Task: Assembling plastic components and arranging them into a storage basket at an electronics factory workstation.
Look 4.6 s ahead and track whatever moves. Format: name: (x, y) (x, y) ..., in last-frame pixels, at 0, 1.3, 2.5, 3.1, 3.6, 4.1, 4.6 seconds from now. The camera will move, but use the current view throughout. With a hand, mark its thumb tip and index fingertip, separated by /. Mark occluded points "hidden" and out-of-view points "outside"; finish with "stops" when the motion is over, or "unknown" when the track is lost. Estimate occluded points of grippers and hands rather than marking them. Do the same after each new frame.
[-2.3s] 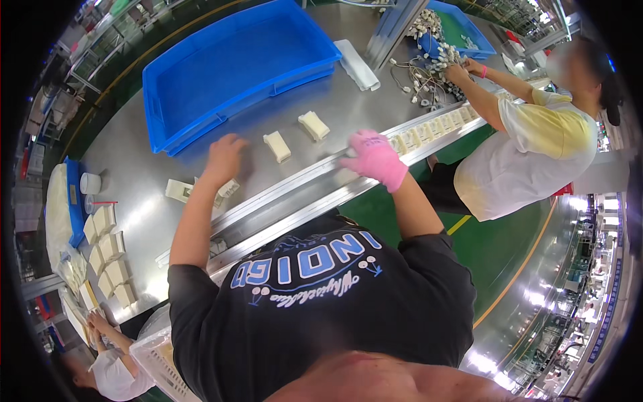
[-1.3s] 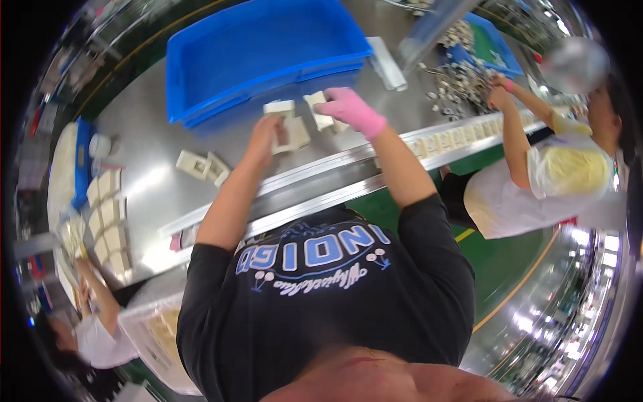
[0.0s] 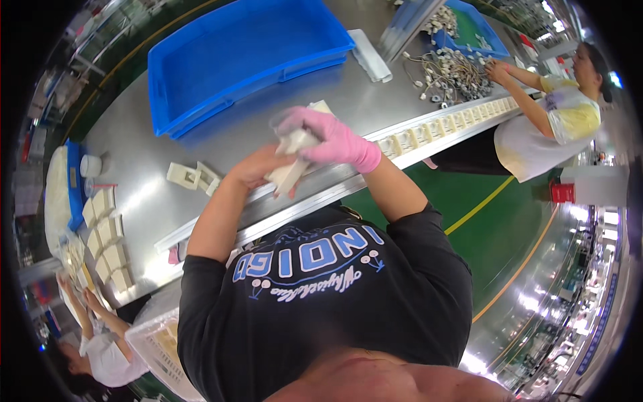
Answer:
cream plastic housing: (209, 179) (232, 144) (262, 130) (315, 178) hidden hidden hidden
cream plastic housing: (183, 176) (183, 176) (183, 176) (183, 176) (195, 164) (211, 130) (254, 129)
small cream plastic cover: (320, 109) (320, 111) (276, 132) (328, 174) hidden hidden hidden
small cream plastic cover: hidden (283, 133) (283, 133) (283, 133) (284, 133) (282, 132) (267, 132)
left hand: (291, 157)/(300, 163) (228, 129)/(229, 136) (266, 121)/(275, 117) (241, 137)/(233, 130) (183, 160)/(178, 155) (212, 117)/(217, 116) (250, 122)/(261, 117)
right hand: (299, 146)/(285, 124) (319, 118)/(323, 104) (278, 140)/(273, 118) (331, 161)/(330, 148) (289, 129)/(294, 116) (283, 134)/(287, 119) (268, 131)/(269, 117)

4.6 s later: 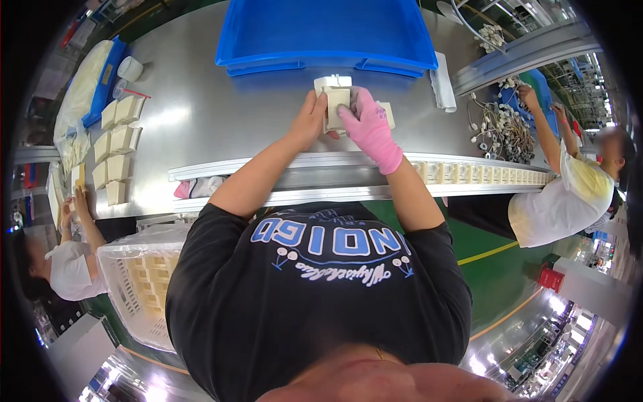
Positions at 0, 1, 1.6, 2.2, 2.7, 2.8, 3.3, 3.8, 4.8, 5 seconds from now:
cream plastic housing: (333, 100) (339, 111) (364, 176) hidden hidden hidden hidden hidden hidden hidden
left hand: (323, 92)/(333, 93) (338, 108)/(341, 100) (351, 139)/(356, 135) (349, 131)/(346, 127) (236, 174)/(229, 166) (192, 210)/(186, 205) (151, 331)/(152, 327) (150, 295)/(155, 304) (148, 290)/(161, 291) (147, 282)/(162, 290)
right hand: (339, 108)/(344, 96) (343, 129)/(342, 105) (372, 169)/(370, 156) (382, 166)/(380, 147) (338, 174)/(320, 153) (318, 188)/(298, 173) (197, 272)/(184, 264) (137, 271)/(132, 257) (140, 266)/(143, 252) (137, 265)/(143, 246)

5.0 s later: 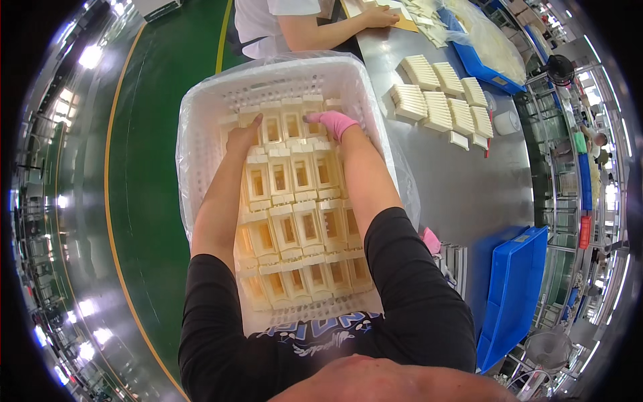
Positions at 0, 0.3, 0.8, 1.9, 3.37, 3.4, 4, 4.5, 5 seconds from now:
stacked row of cream housings: (280, 125) (277, 126) (277, 129) (271, 112) (464, 272) (463, 268) stops
cream plastic housing: hidden hidden hidden hidden hidden hidden hidden (495, 317) (482, 340)
left hand: (262, 116)/(243, 131) (259, 119)/(247, 130) (261, 124)/(246, 132) (246, 109)/(221, 101) (470, 250)/(461, 228) (471, 249)/(461, 228) (469, 244)/(464, 224) (490, 307)/(490, 292) (486, 323)/(485, 320)
right hand: (304, 118)/(317, 120) (298, 120)/(307, 120) (299, 122)/(304, 124) (300, 112)/(331, 99) (455, 292)/(455, 288) (454, 292)/(454, 288) (458, 294)/(455, 291) (476, 314)/(479, 311) (452, 341)/(456, 339)

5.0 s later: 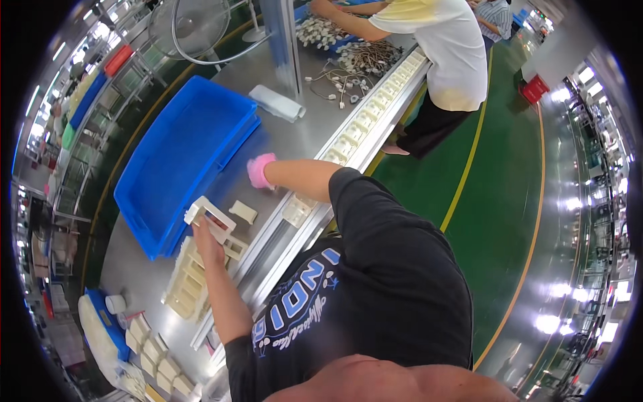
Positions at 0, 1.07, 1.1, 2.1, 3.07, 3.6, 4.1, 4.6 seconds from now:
cream plastic housing: (210, 218) (219, 210) (218, 210) (284, 227) (303, 209) stops
cream plastic housing: hidden hidden hidden hidden (223, 210) (220, 206) (237, 226) (276, 237)
cream plastic housing: (233, 248) (233, 248) (233, 248) (233, 248) (233, 248) (233, 248) (233, 248) (219, 230)
small cream plastic cover: (257, 175) (221, 216) (221, 216) hidden hidden hidden hidden hidden
small cream plastic cover: hidden hidden hidden hidden (241, 193) (226, 210) (239, 226) hidden
left hand: (201, 216)/(203, 210) (211, 213)/(214, 199) (212, 212)/(215, 198) (229, 240)/(233, 228) (218, 207)/(221, 204) (216, 207)/(218, 197) (234, 216)/(242, 206) (205, 222)/(201, 215)
right hand: (259, 181)/(257, 170) (226, 213)/(218, 194) (226, 212)/(218, 194) (273, 241)/(268, 223) (242, 192)/(248, 186) (229, 207)/(219, 192) (236, 215)/(212, 210) (267, 251)/(259, 236)

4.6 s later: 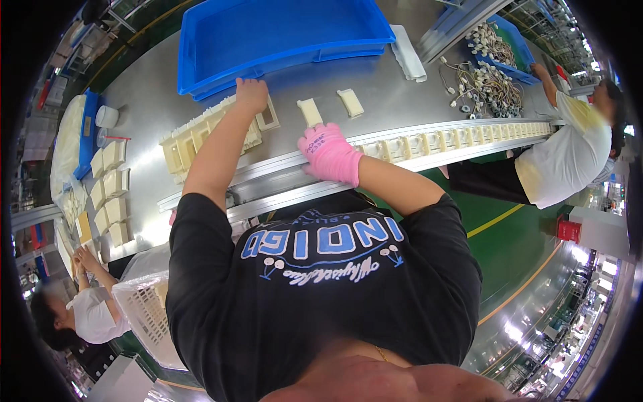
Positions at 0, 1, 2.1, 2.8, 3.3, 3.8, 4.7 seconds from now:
cream plastic housing: (327, 161) (350, 162) stops
cream plastic housing: (266, 113) (298, 97) (302, 156) (326, 168) stops
cream plastic housing: hidden hidden hidden (247, 91) (287, 92) (297, 92) (304, 98)
small cream plastic cover: hidden (320, 101) (302, 156) hidden hidden hidden hidden
small cream plastic cover: hidden hidden (342, 98) (347, 103) (346, 99) (308, 103) (304, 104)
left hand: (259, 96)/(260, 87) (294, 88)/(296, 89) (307, 134)/(315, 136) (231, 85)/(237, 69) (282, 81)/(289, 88) (284, 88)/(289, 89) (307, 95)/(310, 91)
right hand: (307, 166)/(310, 146) (326, 97)/(330, 102) (318, 142)/(301, 124) (346, 100)/(354, 89) (346, 111)/(352, 96) (311, 99)/(312, 96) (329, 87)/(323, 66)

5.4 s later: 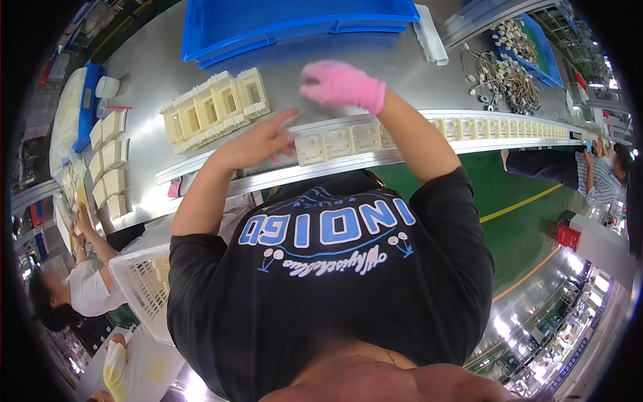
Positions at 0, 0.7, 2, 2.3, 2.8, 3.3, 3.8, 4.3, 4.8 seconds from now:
cream plastic housing: (252, 92) (254, 105) (305, 73) (293, 114) (283, 155) stops
cream plastic housing: hidden hidden (247, 92) (247, 92) (247, 92) (258, 95) (243, 52) (283, 62) (282, 64)
small cream plastic cover: hidden (314, 80) (304, 81) (293, 114) hidden hidden hidden hidden hidden
small cream plastic cover: hidden hidden hidden hidden hidden (320, 84) (317, 76) (292, 71) (291, 74)
left hand: (290, 134)/(295, 108) (253, 93)/(263, 89) (302, 70)/(311, 66) (298, 107)/(306, 107) (274, 157)/(277, 137) (251, 77)/(252, 71) (244, 35)/(252, 31) (284, 67)/(290, 63) (279, 61)/(290, 52)
right hand: (305, 91)/(307, 79) (314, 92)/(314, 82) (309, 94)/(300, 68) (302, 94)/(291, 61) (278, 102)/(282, 93) (317, 91)/(322, 77) (308, 68)/(318, 62) (296, 75)/(303, 56) (300, 78)/(298, 52)

